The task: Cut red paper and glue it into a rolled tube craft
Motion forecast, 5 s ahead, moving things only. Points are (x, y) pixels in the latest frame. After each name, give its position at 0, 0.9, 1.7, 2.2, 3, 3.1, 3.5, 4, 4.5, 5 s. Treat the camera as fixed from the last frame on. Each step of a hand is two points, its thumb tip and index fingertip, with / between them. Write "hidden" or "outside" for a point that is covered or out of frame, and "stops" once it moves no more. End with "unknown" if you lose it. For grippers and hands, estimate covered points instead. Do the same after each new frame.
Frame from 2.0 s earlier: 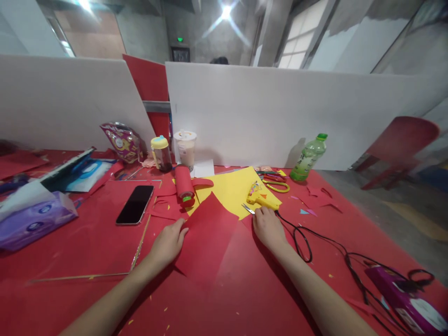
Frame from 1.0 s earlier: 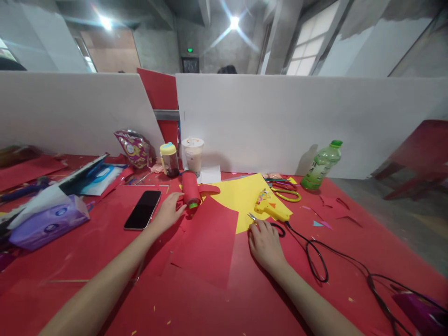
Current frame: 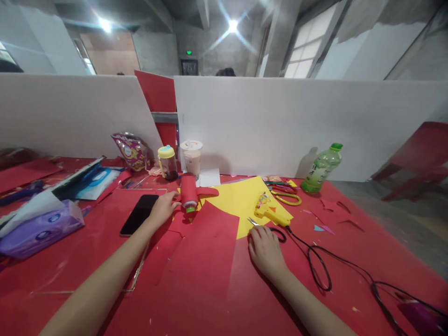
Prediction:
red rolled tube craft with wings: (189, 192) (189, 192) (188, 192) (188, 194) (189, 192) (189, 192) (189, 190) (183, 192) (176, 195) (176, 195)
left hand: (179, 203)/(180, 197) (180, 205)/(183, 203) (189, 218)/(193, 209) (191, 215)/(188, 215) (198, 205)/(185, 191) stops
right hand: (252, 239)/(249, 235) (253, 239)/(249, 236) (252, 238)/(249, 237) (252, 239)/(249, 236) (252, 238)/(249, 236) (252, 238)/(249, 236) (251, 238)/(249, 236) (252, 239)/(248, 236) (228, 245)/(222, 236) (224, 237)/(218, 240)

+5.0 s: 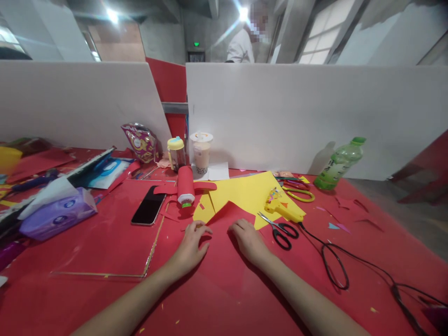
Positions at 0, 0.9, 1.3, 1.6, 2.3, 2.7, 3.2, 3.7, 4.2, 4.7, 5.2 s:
red paper sheet: (223, 233) (222, 226) (233, 208) (230, 212) (219, 230) (217, 237) (224, 244) (226, 247) stops
left hand: (204, 241)/(212, 235) (188, 228)/(199, 215) (194, 219)/(189, 209) (205, 228)/(201, 214) (213, 245)/(202, 217) (212, 236)/(215, 226) (219, 246)/(221, 236) (218, 244)/(218, 248) (220, 247)/(221, 247) (217, 243)/(221, 244) (218, 244)/(218, 250)
right hand: (234, 230)/(228, 233) (245, 222)/(247, 211) (250, 216)/(258, 228) (242, 224)/(250, 236) (242, 250)/(222, 224) (238, 250)/(217, 236) (235, 236)/(239, 212) (229, 241)/(233, 221) (229, 243)/(232, 224) stops

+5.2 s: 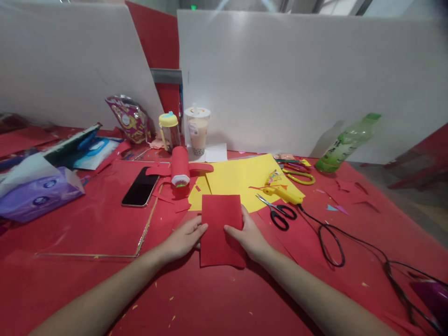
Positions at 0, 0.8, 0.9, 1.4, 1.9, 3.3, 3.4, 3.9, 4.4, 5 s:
red paper sheet: (222, 231) (222, 231) (222, 230) (222, 231) (222, 231) (215, 232) (215, 232) (215, 235) (220, 231) (235, 266)
left hand: (213, 225)/(213, 231) (213, 224)/(211, 233) (213, 225)/(211, 233) (213, 224)/(207, 234) (211, 223)/(208, 234) (206, 219)/(212, 221) stops
right hand: (224, 224)/(228, 206) (224, 225)/(228, 206) (224, 224)/(228, 206) (224, 224)/(228, 206) (224, 224)/(228, 205) (232, 210)/(238, 219) (234, 209)/(240, 219) (237, 205)/(242, 213) (240, 203)/(245, 212) (229, 224)/(226, 231)

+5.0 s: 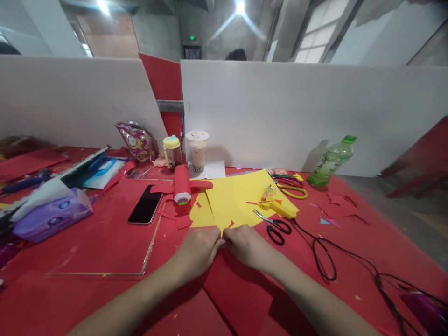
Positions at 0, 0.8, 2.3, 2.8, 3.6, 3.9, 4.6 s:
red paper sheet: (234, 282) (206, 247) (227, 231) (237, 244) (229, 271) (213, 252) (226, 267)
left hand: (218, 239)/(217, 247) (192, 198)/(190, 206) unknown
right hand: (229, 240)/(226, 247) (251, 214)/(246, 213) (238, 210)/(232, 212) (240, 207)/(241, 217) (231, 241)/(231, 254) (239, 236)/(238, 247) (236, 245)/(240, 256)

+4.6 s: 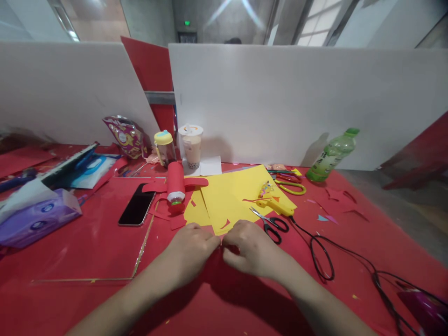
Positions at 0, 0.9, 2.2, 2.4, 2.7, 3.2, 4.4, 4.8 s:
red paper sheet: (219, 272) (214, 260) (225, 229) (225, 250) (219, 252) (210, 234) (216, 216) (213, 232)
left hand: (207, 244)/(211, 254) (210, 246)/(212, 255) (205, 222)/(212, 214) (214, 235)/(223, 238) (205, 230)/(213, 237) (195, 211)/(196, 221) (200, 214)/(194, 222) (206, 222)/(197, 196)
right hand: (230, 248)/(234, 260) (222, 245)/(221, 252) (245, 228)/(242, 237) (234, 236)/(231, 246) (237, 234)/(237, 244) (243, 216)/(240, 222) (239, 209)/(234, 211) (216, 244)/(212, 223)

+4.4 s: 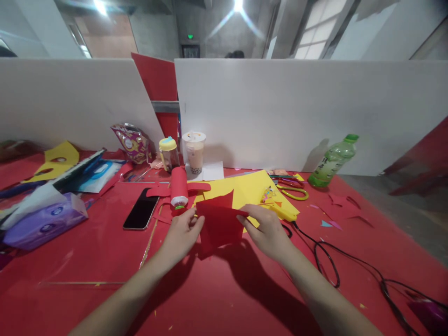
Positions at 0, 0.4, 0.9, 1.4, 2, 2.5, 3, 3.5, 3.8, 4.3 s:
red paper sheet: (219, 220) (216, 235) (223, 249) (228, 280) (202, 249) (199, 240) (234, 278) (235, 276) (228, 273) (207, 258)
left hand: (204, 218)/(197, 225) (209, 226)/(200, 200) (210, 228)/(211, 233) (218, 241)/(219, 253) (188, 207)/(188, 212) (182, 201)/(183, 206) (219, 237)/(221, 243) (207, 231)/(210, 236) (218, 240)/(219, 247) (195, 215)/(198, 223)
right hand: (241, 213)/(236, 215) (219, 247)/(215, 227) (237, 240)/(226, 242) (231, 248)/(227, 257) (240, 241)/(239, 248) (255, 234)/(254, 242) (226, 240)/(224, 247) (236, 242)/(235, 254) (229, 245)/(229, 256) (243, 240)/(242, 251)

